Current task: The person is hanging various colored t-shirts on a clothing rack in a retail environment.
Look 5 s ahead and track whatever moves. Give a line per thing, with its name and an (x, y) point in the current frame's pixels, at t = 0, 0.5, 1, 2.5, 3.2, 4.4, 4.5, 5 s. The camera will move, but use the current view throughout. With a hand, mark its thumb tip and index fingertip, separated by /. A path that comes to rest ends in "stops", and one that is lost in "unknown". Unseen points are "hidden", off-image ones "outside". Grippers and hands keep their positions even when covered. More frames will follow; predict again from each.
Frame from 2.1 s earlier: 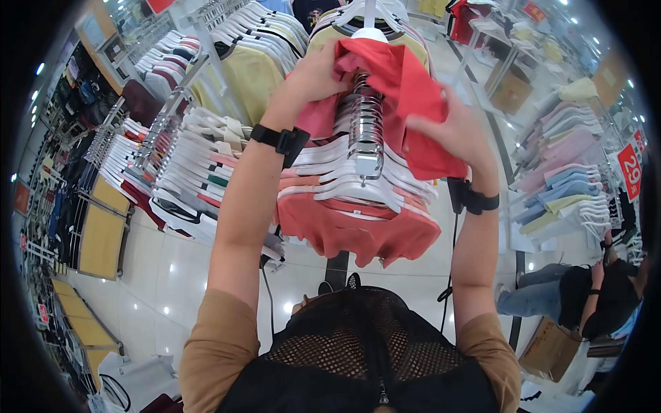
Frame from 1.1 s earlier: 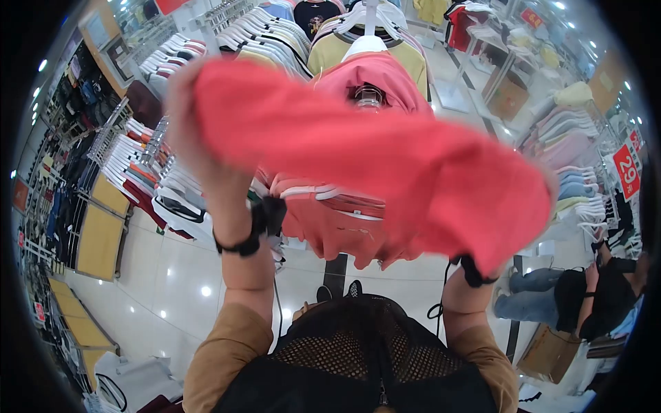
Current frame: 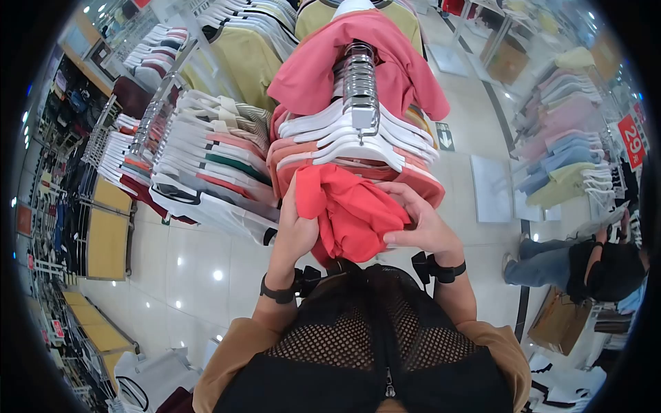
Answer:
red t-shirt: (349, 212) (369, 212) (345, 200) (383, 230) (360, 218) (306, 228) (303, 233) (318, 228)
left hand: (317, 187)/(323, 166) (311, 181)/(328, 183) (289, 170)/(305, 155) (353, 215)/(347, 208) (311, 206)/(319, 192) (293, 193)/(289, 195) (290, 194)/(290, 197) (287, 188)/(293, 189)
right hand: (383, 232)/(376, 185) (436, 181)/(424, 182) (410, 196)/(407, 190) (384, 208)/(381, 199) (386, 209)/(386, 192) (395, 138)/(397, 127) (394, 138)/(396, 127) (404, 130)/(405, 118)

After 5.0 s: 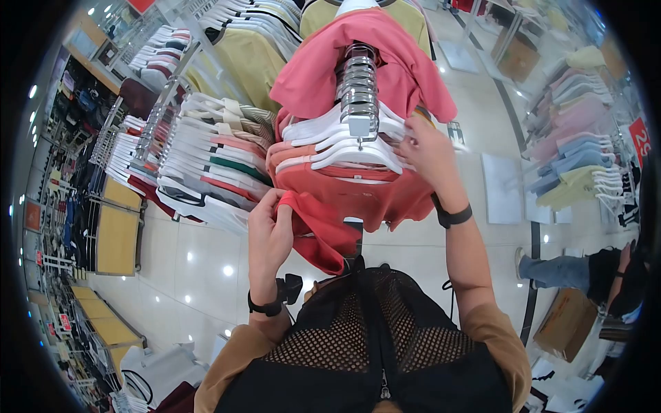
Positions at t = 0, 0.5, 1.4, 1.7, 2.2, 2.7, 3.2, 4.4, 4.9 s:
red t-shirt: (318, 235) (324, 229) (342, 216) (335, 183) (313, 210) (297, 218) (333, 217) (361, 229) (384, 221)
white hanger with metal hook: (377, 132) (467, 148) (406, 215) (398, 211) (335, 181) (285, 174) (372, 200) (369, 194) (391, 191)
left hand: (288, 194)/(294, 195) (297, 192)/(301, 191) (348, 172)/(342, 158) (370, 208)/(374, 169) (271, 182)/(246, 176) (232, 173)/(208, 183) (295, 183)/(287, 185) (317, 193)/(307, 180) (371, 140)/(359, 114)
right hand: (411, 136)/(412, 125) (517, 171)/(516, 166) (418, 229)/(417, 229) (390, 218)/(391, 215) (389, 234)/(384, 229) (415, 267)/(424, 257) (382, 236)/(387, 226) (400, 205)/(405, 194) (415, 203)/(424, 195)

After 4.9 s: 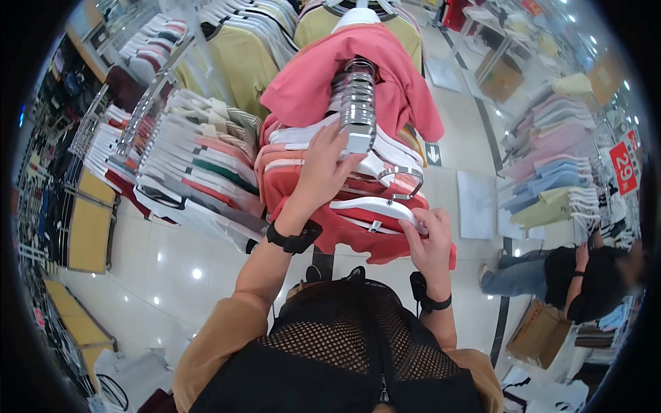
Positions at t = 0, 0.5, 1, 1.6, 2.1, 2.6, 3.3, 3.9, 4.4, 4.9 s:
red t-shirt: (370, 235) (362, 220) (331, 213) (345, 208) stops
pink t-shirt: (356, 62) (356, 62) (356, 62) (366, 57) (394, 81) (390, 201) (336, 262) (329, 242) (352, 239) (356, 252)
white hanger with metal hook: (380, 208) (371, 174) (346, 171) (354, 171) stops
left hand: (362, 156)/(353, 129) (358, 150)/(356, 122) (307, 134)/(306, 112) (327, 70)/(316, 42) (318, 67)/(328, 47) (181, 141)/(151, 141) (328, 259)/(328, 232) (314, 227)/(317, 211) (311, 233)/(318, 220) (337, 245)/(344, 241)
right hand: (402, 219)/(411, 212) (392, 191)/(400, 181) (378, 187)/(382, 180) (401, 113)/(442, 76) (477, 78)/(483, 67) (550, 235)/(559, 210) (342, 263)/(333, 221) (371, 236)/(367, 212) (394, 228)/(388, 198) (380, 242)/(371, 208)

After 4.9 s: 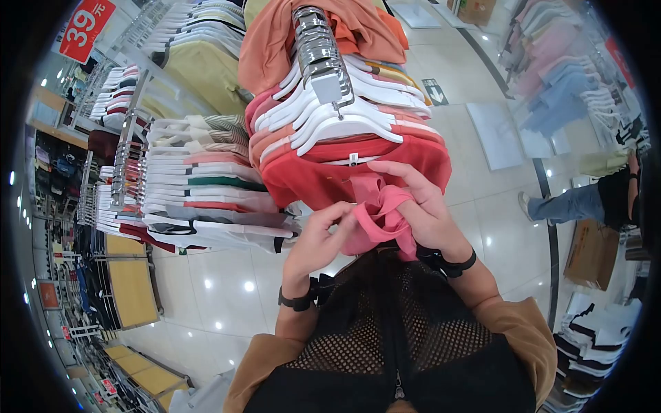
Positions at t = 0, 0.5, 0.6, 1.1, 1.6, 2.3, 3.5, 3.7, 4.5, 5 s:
pink t-shirt: (380, 217) (382, 215) (388, 219) (385, 240) (366, 223) (347, 223) (304, 236) (302, 247) (295, 224) (288, 210)
white hanger with metal hook: hidden hidden hidden hidden hidden hidden hidden (362, 91) (476, 116) (414, 199)
left hand: (355, 215)/(362, 209) (331, 197)/(339, 206) (361, 220)/(347, 239) (367, 219)/(367, 224) (343, 205)/(360, 206) (339, 214)/(339, 206) (300, 217)/(290, 218) (296, 223)/(285, 222) (273, 186)/(267, 185) (268, 170)/(263, 166)
right hand: (399, 197)/(375, 161) (406, 211)/(384, 175) (405, 210)/(383, 177) (394, 245)/(365, 228) (371, 203)/(362, 159) (356, 206)/(341, 188) (381, 104)/(380, 88) (382, 97)/(383, 82) (527, 156)/(527, 145) (452, 220)/(452, 210)

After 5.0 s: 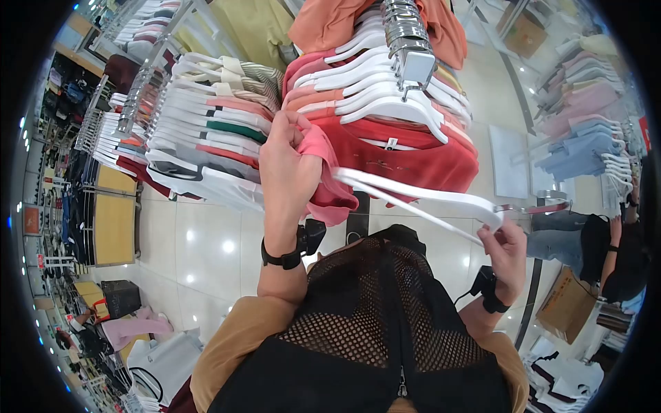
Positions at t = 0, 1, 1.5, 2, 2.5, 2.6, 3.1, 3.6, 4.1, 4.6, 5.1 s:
pink t-shirt: (327, 178) (309, 178) (299, 166) (333, 167) (331, 165) (340, 168) (359, 189) (306, 191) (314, 197) (347, 204) (364, 209)
white hanger with metal hook: (444, 201) (400, 192) (386, 184) (408, 164) (421, 195) (420, 193) (411, 195) (295, 155) (292, 155) (388, 191) (385, 188)
left hand: (314, 129)/(308, 124) (288, 135)/(282, 121) (370, 185)/(362, 142) (328, 135)/(334, 116) (414, 244)/(436, 232) (428, 259)/(441, 243) (378, 193)/(346, 168) (208, 132)/(214, 149) (210, 136)/(221, 152) (330, 169)/(325, 174) (346, 196)/(315, 186)
right hand: (475, 232)/(477, 222) (428, 220)/(425, 204) (386, 200)/(384, 186) (415, 199)/(414, 191) (403, 210)/(401, 195) (407, 207)/(405, 191) (403, 200)/(393, 192) (409, 237)/(426, 197) (415, 238)/(424, 224) (393, 215)/(400, 208) (404, 210)/(420, 195)

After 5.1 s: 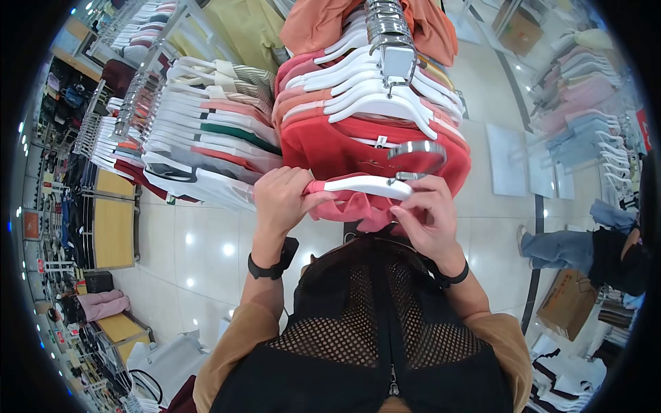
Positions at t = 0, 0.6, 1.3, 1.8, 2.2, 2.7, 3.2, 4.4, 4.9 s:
pink t-shirt: (351, 206) (354, 197) (381, 204) (382, 196) (390, 171) (384, 170) (379, 166) (379, 166) hidden
peach t-shirt: (364, 17) (364, 17) (364, 17) (364, 17) (364, 17) (364, 17) outside (407, 5) (382, 192)
white hanger with metal hook: (372, 185) (395, 173) (398, 184) (380, 155) (408, 119) (398, 119) (391, 114) (391, 114) hidden
left hand: (334, 194)/(303, 185) (293, 187)/(283, 171) (352, 185)/(341, 178) (358, 156)/(348, 142) (390, 114)/(371, 81) (378, 117)/(368, 89) (342, 9)/outside outside (188, 156)/(187, 164)
right hand: (391, 207)/(406, 191) (428, 183)/(437, 182) (425, 192)/(434, 190) (433, 183)/(441, 175) (446, 155)/(451, 149) (445, 153)/(448, 144) (426, 31)/outside outside (545, 185)/(566, 155)

